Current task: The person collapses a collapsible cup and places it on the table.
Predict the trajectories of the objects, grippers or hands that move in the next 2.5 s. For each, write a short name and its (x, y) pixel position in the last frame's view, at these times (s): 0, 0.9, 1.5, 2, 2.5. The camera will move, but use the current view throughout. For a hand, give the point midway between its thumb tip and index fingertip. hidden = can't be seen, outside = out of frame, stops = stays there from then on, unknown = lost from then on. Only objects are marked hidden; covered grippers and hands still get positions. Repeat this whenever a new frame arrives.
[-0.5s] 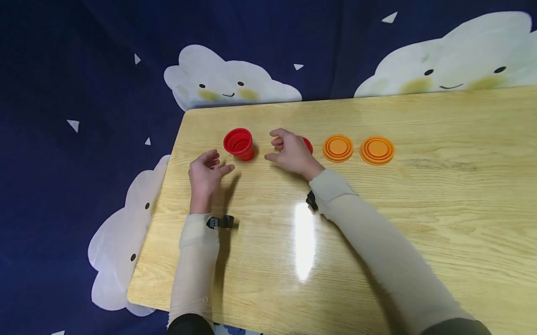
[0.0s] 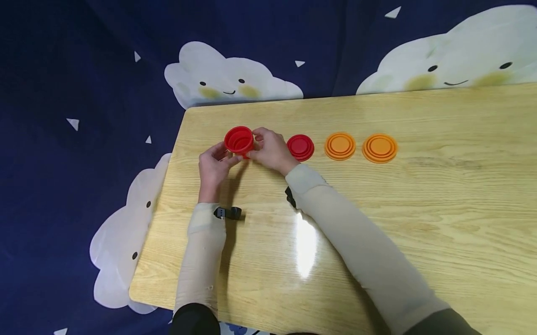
red collapsible cup: (240, 142) (239, 139) (243, 131) (255, 129) (280, 125)
left hand: (238, 149) (237, 144) (241, 138) (251, 137) (272, 133)
right hand: (253, 143) (247, 141) (252, 135) (264, 131) (290, 129)

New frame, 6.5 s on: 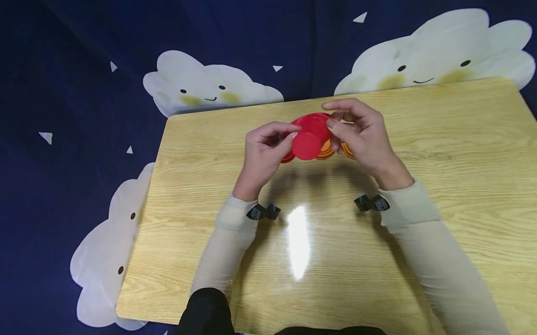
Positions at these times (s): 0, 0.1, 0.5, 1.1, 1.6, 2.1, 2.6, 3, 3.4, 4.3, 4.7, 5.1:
red collapsible cup: (311, 136) (310, 138) (312, 142) (307, 121) (316, 107) (312, 115) (312, 128) (314, 137) (314, 134) (322, 117) (317, 114) (311, 114)
left hand: (302, 131) (302, 129) (302, 134) (292, 123) (304, 121) (295, 114) (302, 123) (301, 134) (302, 130) (313, 132) (311, 129) (308, 123)
right hand: (327, 118) (328, 125) (328, 127) (332, 123) (333, 113) (330, 104) (329, 125) (333, 134) (332, 131) (336, 109) (336, 106) (332, 107)

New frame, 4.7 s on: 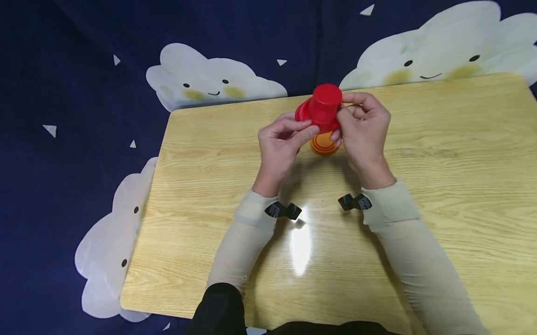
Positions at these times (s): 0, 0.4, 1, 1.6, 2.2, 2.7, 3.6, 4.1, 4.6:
red collapsible cup: (321, 109) (315, 109) (314, 103) (311, 104) (314, 105) (312, 109) (311, 112) (317, 118) (319, 122)
left hand: (315, 124) (313, 118) (310, 111) (308, 112) (310, 115) (309, 120) (306, 109) (303, 108) (307, 112)
right hand: (341, 101) (337, 102) (329, 116) (325, 116) (324, 115) (320, 118) (330, 119) (333, 111) (333, 110)

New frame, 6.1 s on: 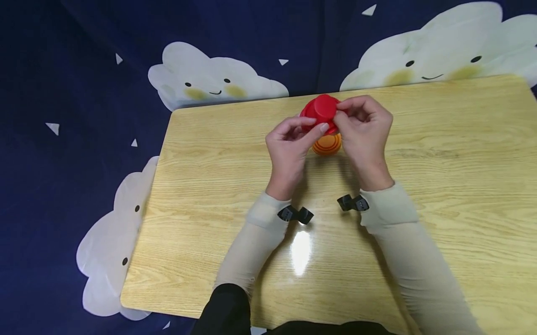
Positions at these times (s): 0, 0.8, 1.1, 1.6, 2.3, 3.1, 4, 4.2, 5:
left hand: (322, 122) (317, 121) (318, 120) (323, 123) (319, 116) (310, 106) (316, 107) (319, 106) (315, 109)
right hand: (336, 106) (338, 104) (338, 104) (333, 102) (335, 103) (333, 110) (325, 113) stops

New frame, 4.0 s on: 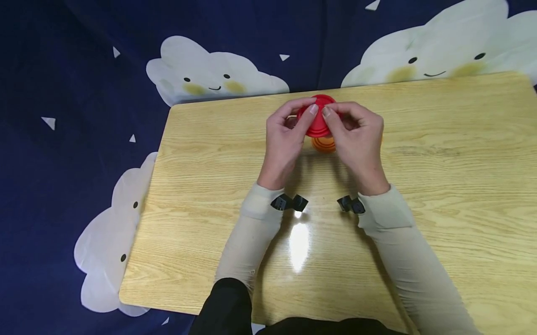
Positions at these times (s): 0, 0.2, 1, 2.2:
left hand: (318, 103) (320, 102) (317, 105) (313, 117)

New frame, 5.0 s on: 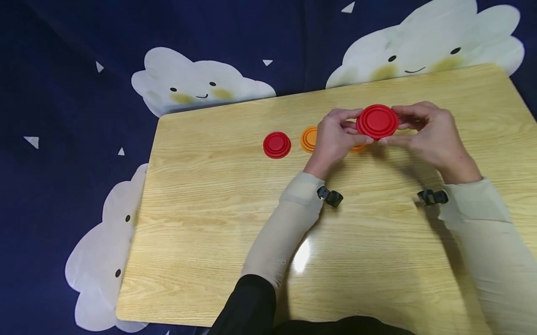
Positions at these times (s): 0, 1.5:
red collapsible cup: (378, 122) (397, 136)
left hand: (369, 125) (391, 138)
right hand: (389, 125) (405, 139)

